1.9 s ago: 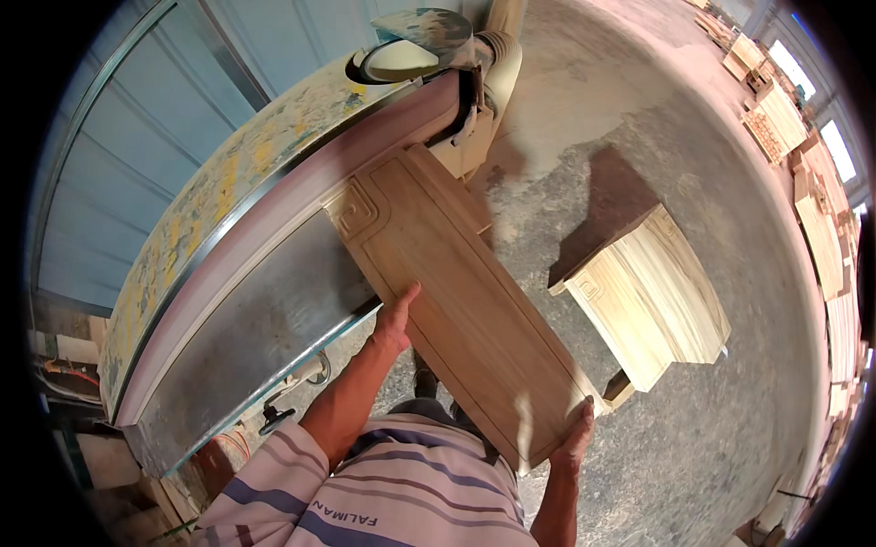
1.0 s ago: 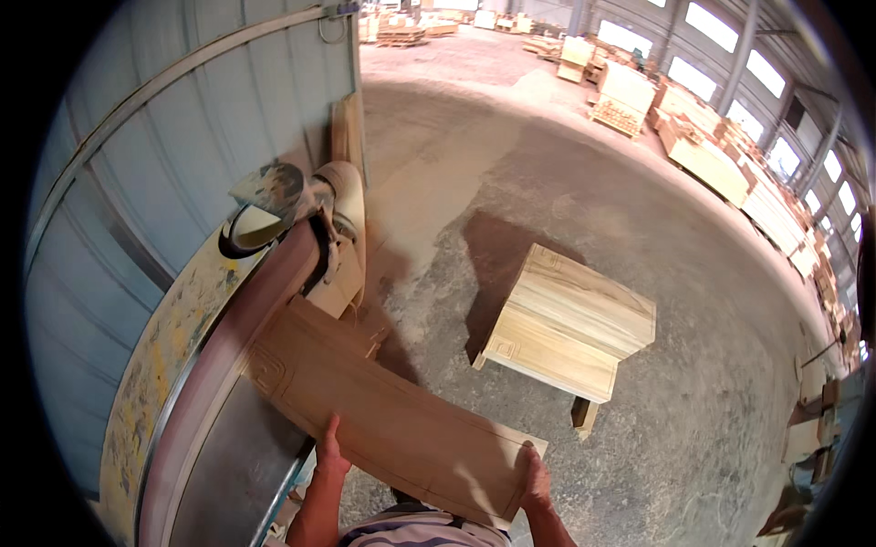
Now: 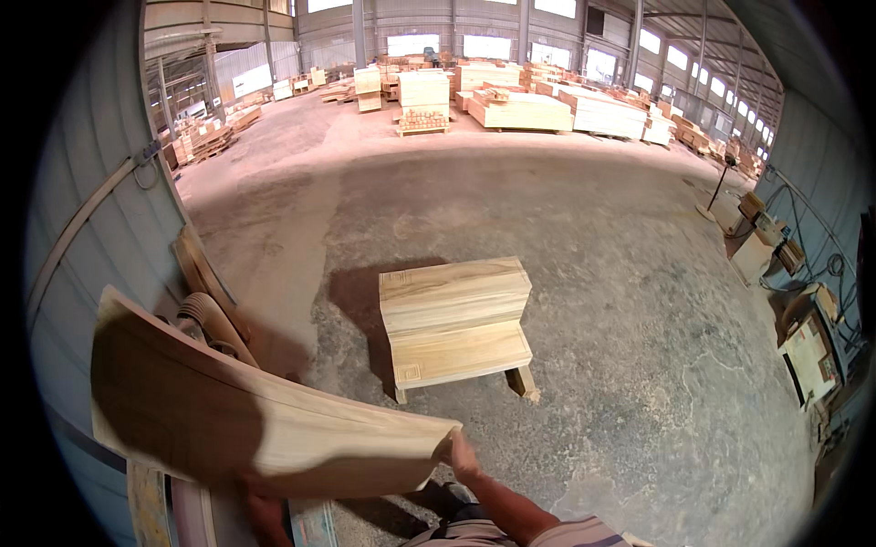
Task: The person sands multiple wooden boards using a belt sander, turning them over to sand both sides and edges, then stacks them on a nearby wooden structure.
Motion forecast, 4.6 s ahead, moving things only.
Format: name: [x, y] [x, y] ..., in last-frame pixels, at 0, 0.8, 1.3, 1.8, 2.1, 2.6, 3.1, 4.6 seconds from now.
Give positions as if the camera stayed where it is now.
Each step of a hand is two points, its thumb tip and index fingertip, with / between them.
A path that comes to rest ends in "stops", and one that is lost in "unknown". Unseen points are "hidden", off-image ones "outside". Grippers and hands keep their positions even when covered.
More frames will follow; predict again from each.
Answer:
carved wooden board: [281, 431] [377, 464] [380, 480] [380, 476] [351, 457] [292, 454] [346, 489] [322, 483]
left hand: [248, 480]/[251, 464] [354, 512]/[344, 501] [359, 515]/[350, 505] [353, 519]/[343, 507] [334, 505]/[321, 489] [242, 499]/[246, 480] [291, 512]/[299, 502] [294, 498]/[303, 495]
right hand: [457, 434]/[445, 441] [443, 395]/[420, 397] [360, 506]/[353, 455] [453, 437]/[467, 408] [470, 455]/[475, 449] [497, 417]/[481, 425] [509, 414]/[491, 417] [457, 421]/[445, 430]

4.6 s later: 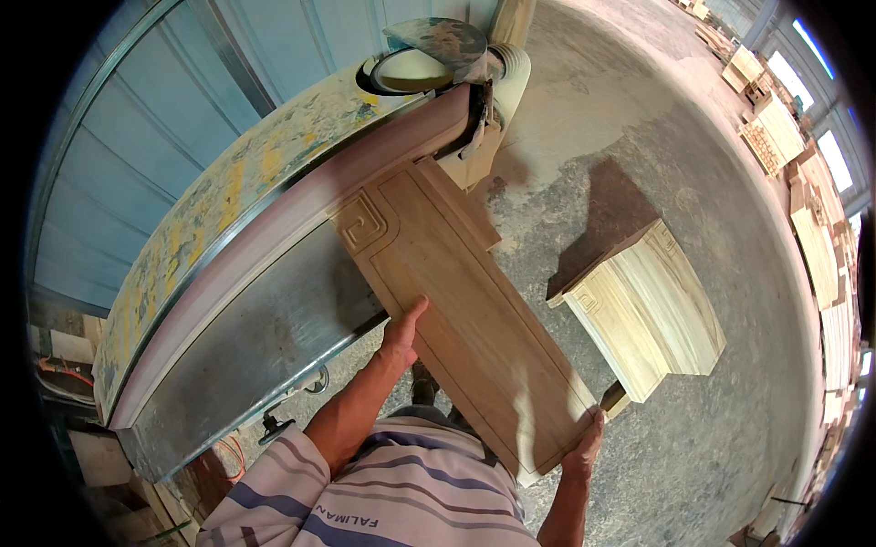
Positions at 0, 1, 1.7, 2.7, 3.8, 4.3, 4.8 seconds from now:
carved wooden board: [463, 317] [464, 319] [467, 326] [507, 242] [526, 397] [524, 386] [582, 395]
left hand: [423, 300]/[427, 298] [424, 302]/[424, 299] [412, 302]/[422, 298] [434, 270]/[443, 248] [464, 398]/[466, 377] [465, 394]/[469, 374] [523, 398]/[529, 381]
right hand: [607, 416]/[588, 404] [604, 418]/[589, 407] [588, 421]/[581, 411] [599, 419]/[581, 405] [531, 434]/[586, 414] [605, 456]/[618, 451] [581, 427]/[564, 413]

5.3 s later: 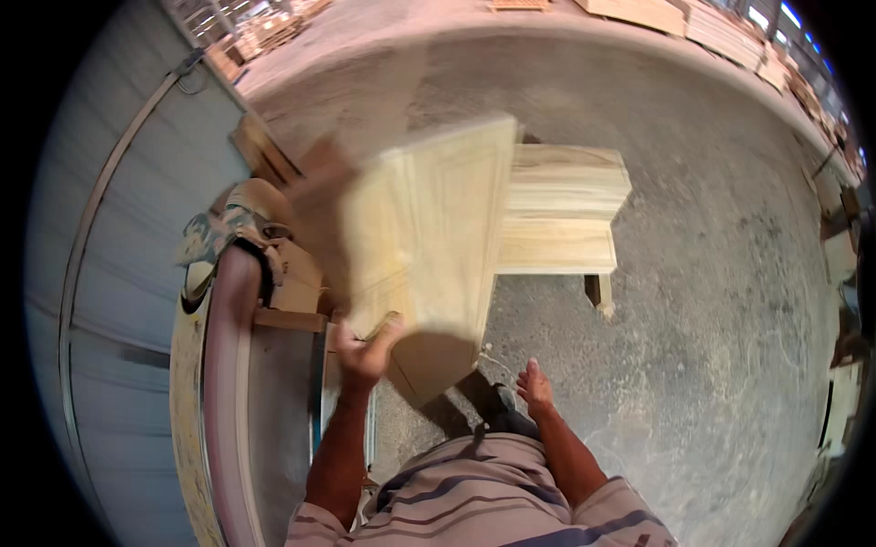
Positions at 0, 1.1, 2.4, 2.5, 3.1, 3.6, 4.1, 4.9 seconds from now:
carved wooden board: [427, 253] [489, 262] [585, 220] [583, 225] [545, 236] [531, 240] [527, 242] [551, 249]
left hand: [391, 321]/[386, 308] [284, 210]/[289, 201] [421, 239]/[422, 247] [425, 254]/[425, 262] [448, 273]/[441, 286] [461, 266]/[456, 276] [462, 262]/[451, 269] [448, 270]/[445, 278]
right hand: [533, 361]/[523, 368] [618, 363]/[597, 361] [685, 258]/[675, 271] [682, 256]/[674, 270] [658, 253]/[658, 270] [635, 242]/[640, 258] [628, 251]/[636, 260] [613, 267]/[616, 277]

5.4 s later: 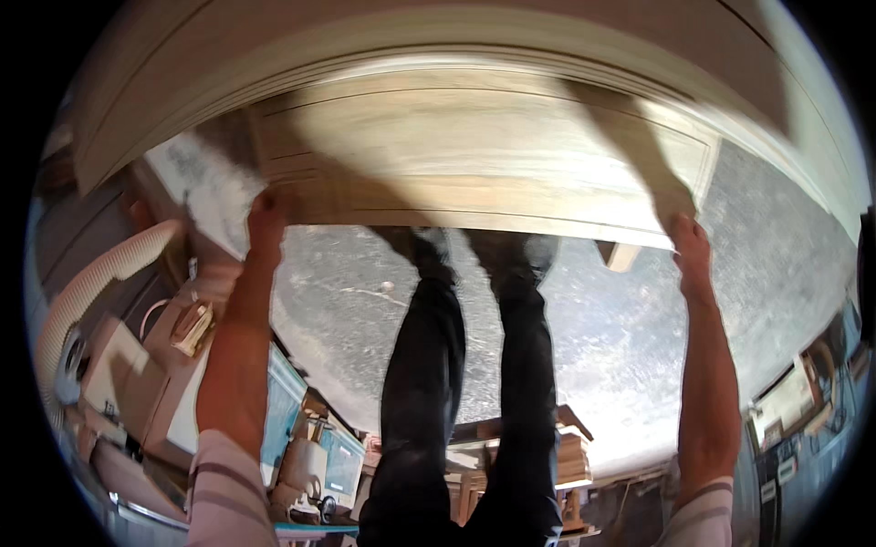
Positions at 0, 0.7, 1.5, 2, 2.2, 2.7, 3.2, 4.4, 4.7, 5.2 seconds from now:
carved wooden board: [486, 157] [471, 170] stops
left hand: [282, 194]/[277, 189] [293, 192]/[282, 188] [391, 401]/[400, 393] [293, 376]/[302, 356] [275, 381]/[285, 365] [323, 458]/[330, 449] [390, 529]/[391, 517] outside/[372, 543] outside/[360, 535] outside/[374, 541]
right hand: [682, 216]/[679, 222] [681, 220]/[676, 227] [577, 389]/[584, 378] [637, 385]/[620, 380] [665, 378]/[640, 375] [680, 318]/[676, 309] [669, 322]/[638, 314] [454, 326]/[470, 315] [482, 248]/[480, 242] [484, 267]/[487, 256]

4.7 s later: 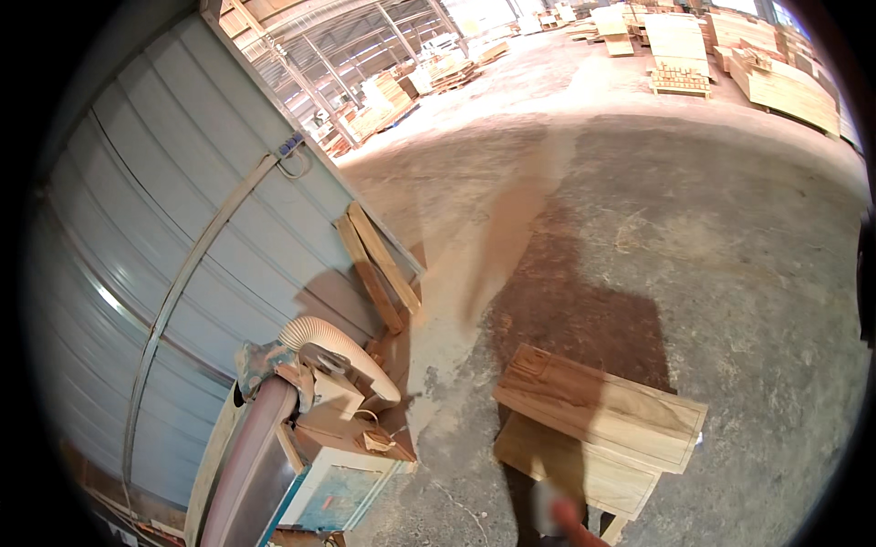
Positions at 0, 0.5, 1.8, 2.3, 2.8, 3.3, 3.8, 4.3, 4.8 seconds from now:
right hand: [552, 504]/[552, 502] [549, 509]/[552, 507] [454, 529]/[453, 524] outside outside outside outside outside outside

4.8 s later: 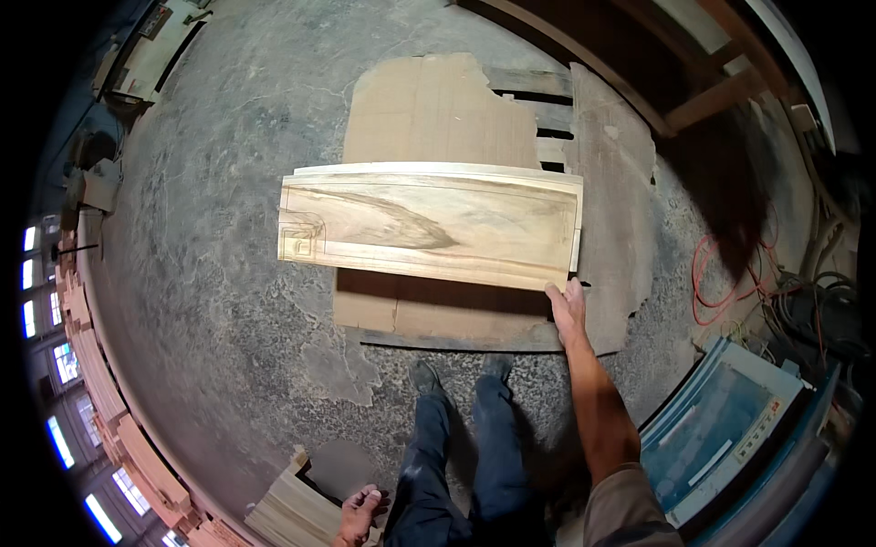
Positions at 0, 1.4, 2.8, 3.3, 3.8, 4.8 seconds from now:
carved wooden board with dark grain streak: [430, 230] [321, 294] outside outside outside outside
left hand: [375, 495]/[377, 492] [333, 484]/[338, 475] outside outside outside outside
right hand: [548, 286]/[556, 277] [444, 345]/[444, 331] outside/[229, 529] [180, 484]/[194, 473] [202, 507]/[215, 486] [245, 512]/[261, 517]

